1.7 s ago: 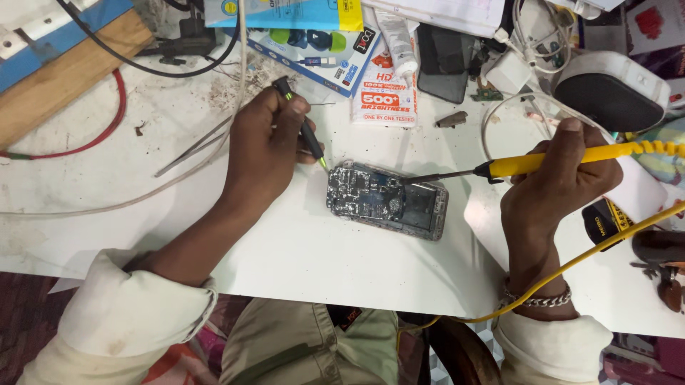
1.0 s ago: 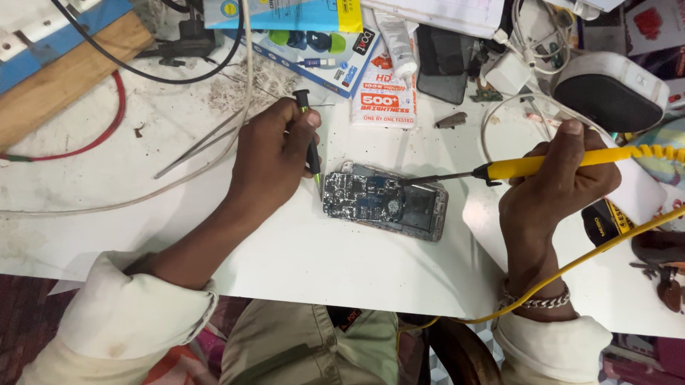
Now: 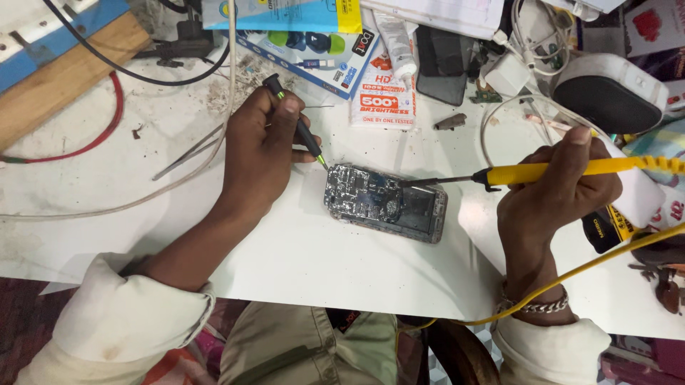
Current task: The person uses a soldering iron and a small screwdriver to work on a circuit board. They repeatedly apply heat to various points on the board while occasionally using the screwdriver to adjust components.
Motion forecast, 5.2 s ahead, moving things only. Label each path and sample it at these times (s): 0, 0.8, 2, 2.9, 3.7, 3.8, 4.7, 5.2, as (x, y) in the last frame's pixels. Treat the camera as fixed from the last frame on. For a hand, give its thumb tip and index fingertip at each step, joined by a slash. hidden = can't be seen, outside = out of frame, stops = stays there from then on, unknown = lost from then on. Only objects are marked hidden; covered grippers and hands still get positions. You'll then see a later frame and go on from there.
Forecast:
yellow soldering iron: (518, 173) (522, 180) (519, 178) (515, 180) (506, 172) (506, 174) (492, 166) (465, 167)
small black and green screwdriver: (299, 124) (301, 124) (336, 149) (339, 150) (344, 155) (345, 155) (350, 161) (351, 162)
left hand: (294, 97)/(301, 117) (297, 99)/(301, 112) (344, 149)/(338, 142) (350, 155)/(342, 141) (354, 166)/(349, 152) (356, 165)/(347, 154) (363, 180)/(356, 159) (364, 182)/(358, 158)
right hand: (585, 130)/(547, 173) (609, 144)/(554, 178) (605, 144)/(551, 175) (599, 150)/(542, 175) (586, 145)/(532, 167) (587, 145)/(531, 167) (568, 161)/(523, 147) (500, 169)/(494, 154)

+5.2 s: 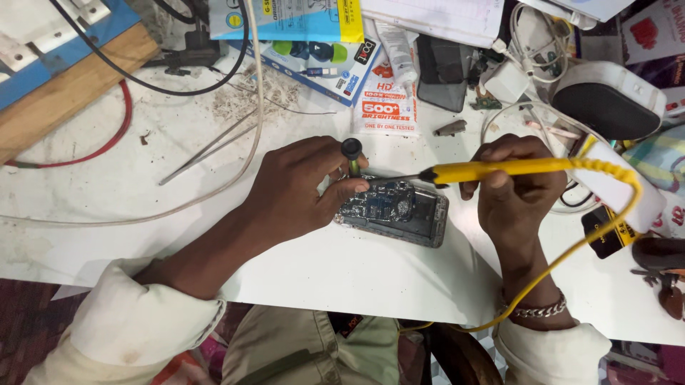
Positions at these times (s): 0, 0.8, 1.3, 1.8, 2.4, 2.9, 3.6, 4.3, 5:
yellow soldering iron: (464, 172) (509, 153) (515, 160) stops
right hand: (498, 175)/(492, 160) (593, 156)/(546, 147) (601, 162)/(558, 148) stops

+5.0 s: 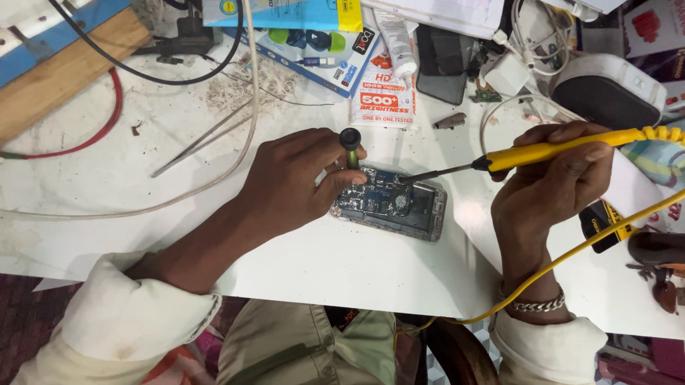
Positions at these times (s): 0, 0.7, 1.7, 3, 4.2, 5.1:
yellow soldering iron: (516, 156) (514, 157) (516, 160) (520, 170) (516, 180) (521, 173)
small black and green screwdriver: (352, 159) (351, 157) (347, 154) (333, 151) (346, 173) (333, 145)
left hand: (366, 178)/(356, 156) (363, 178)/(352, 156) (358, 174)/(341, 163) (334, 165)/(340, 96) (341, 175)/(339, 89) (324, 141)/(319, 77)
right hand: (607, 154)/(559, 145) (603, 150)/(554, 144) (605, 158)/(559, 147) (607, 166)/(560, 155) (593, 175)/(550, 163) (612, 165)/(562, 157)

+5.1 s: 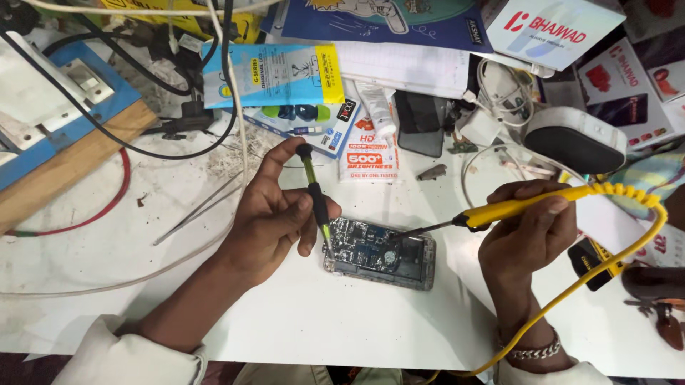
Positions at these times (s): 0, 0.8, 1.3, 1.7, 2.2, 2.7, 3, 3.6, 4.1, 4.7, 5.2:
yellow soldering iron: (492, 213) (489, 211) (492, 211) (494, 203) (609, 185) (639, 192) (650, 188) (535, 197) (501, 206) (493, 207) (495, 207)
small black and green screwdriver: (317, 200) (306, 189) (297, 183) (295, 184) (271, 175) (265, 168) (259, 164) (285, 175) (311, 188) stops
left hand: (306, 197)/(302, 142) (297, 191)/(284, 139) (286, 184)/(278, 135) (285, 185)/(273, 139) (256, 164)/(256, 136) (247, 156)/(246, 143) (239, 153)/(238, 133) (270, 164)/(250, 132) (314, 191)/(287, 147) (323, 196)/(297, 154) (320, 193)/(293, 152)
right hand: (569, 202)/(528, 196) (556, 199)/(516, 197) (559, 206)/(520, 198) (568, 198)/(531, 186) (647, 184)/(607, 171) (654, 190)/(649, 193) (677, 190)/(649, 182) (593, 195)/(557, 189) (569, 202)/(535, 192) (556, 202)/(521, 192) (559, 204)/(525, 196)

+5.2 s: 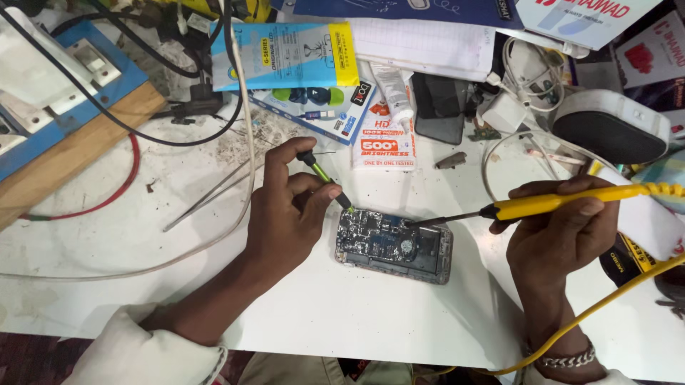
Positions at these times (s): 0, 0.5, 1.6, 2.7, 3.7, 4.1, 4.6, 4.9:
yellow soldering iron: (524, 206) (523, 205) (525, 207) (521, 208) (524, 207) (520, 194) (524, 190) (528, 192)
small black and green screwdriver: (331, 185) (320, 176) (325, 188) (338, 204) (311, 204) (324, 187) (325, 191) (309, 178)
left hand: (335, 191)/(307, 147) (323, 178)/(287, 126) (328, 180)/(299, 140) (351, 208)/(339, 198) (310, 193)/(312, 196) (322, 190)/(324, 185) (313, 191)/(319, 183) (271, 164)/(309, 157)
right hand: (599, 205)/(558, 194) (599, 202)/(558, 191) (604, 200)/(559, 191) (582, 192)/(555, 191) (598, 194)/(558, 190) (590, 176)/(555, 171) (573, 173)/(541, 170) (573, 176)/(541, 172)

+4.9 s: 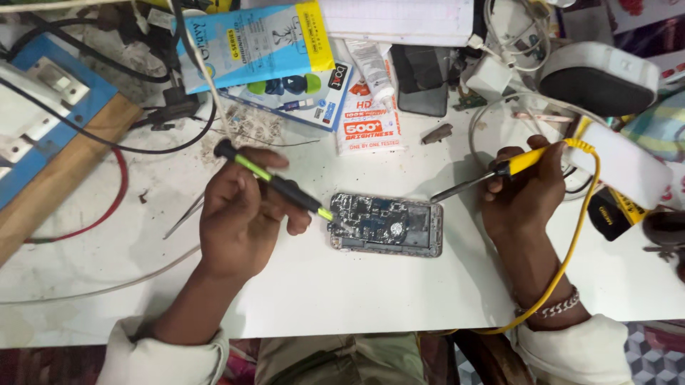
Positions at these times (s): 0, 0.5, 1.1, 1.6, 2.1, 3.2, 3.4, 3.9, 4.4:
yellow soldering iron: (519, 164) (517, 164) (513, 163) (509, 167) (512, 167) (507, 172) (503, 174) (507, 173) (508, 174)
small black and green screwdriver: (280, 185) (295, 151) (285, 160) (269, 157) (272, 153) (302, 198) (302, 204) (294, 214) (297, 215)
left hand: (239, 178)/(279, 164) (253, 188)/(271, 192) (242, 163)/(262, 166) (240, 149)/(264, 163) (252, 165)/(257, 176) (278, 181)/(293, 180) (284, 174)/(303, 186) (288, 176)/(313, 198) (295, 179)/(317, 197)
right hand: (565, 144)/(532, 141) (567, 143)/(532, 139) (566, 140)/(531, 140) (565, 141)/(527, 141) (567, 139)/(530, 138) (576, 146)/(534, 145) (576, 151)/(533, 149) stops

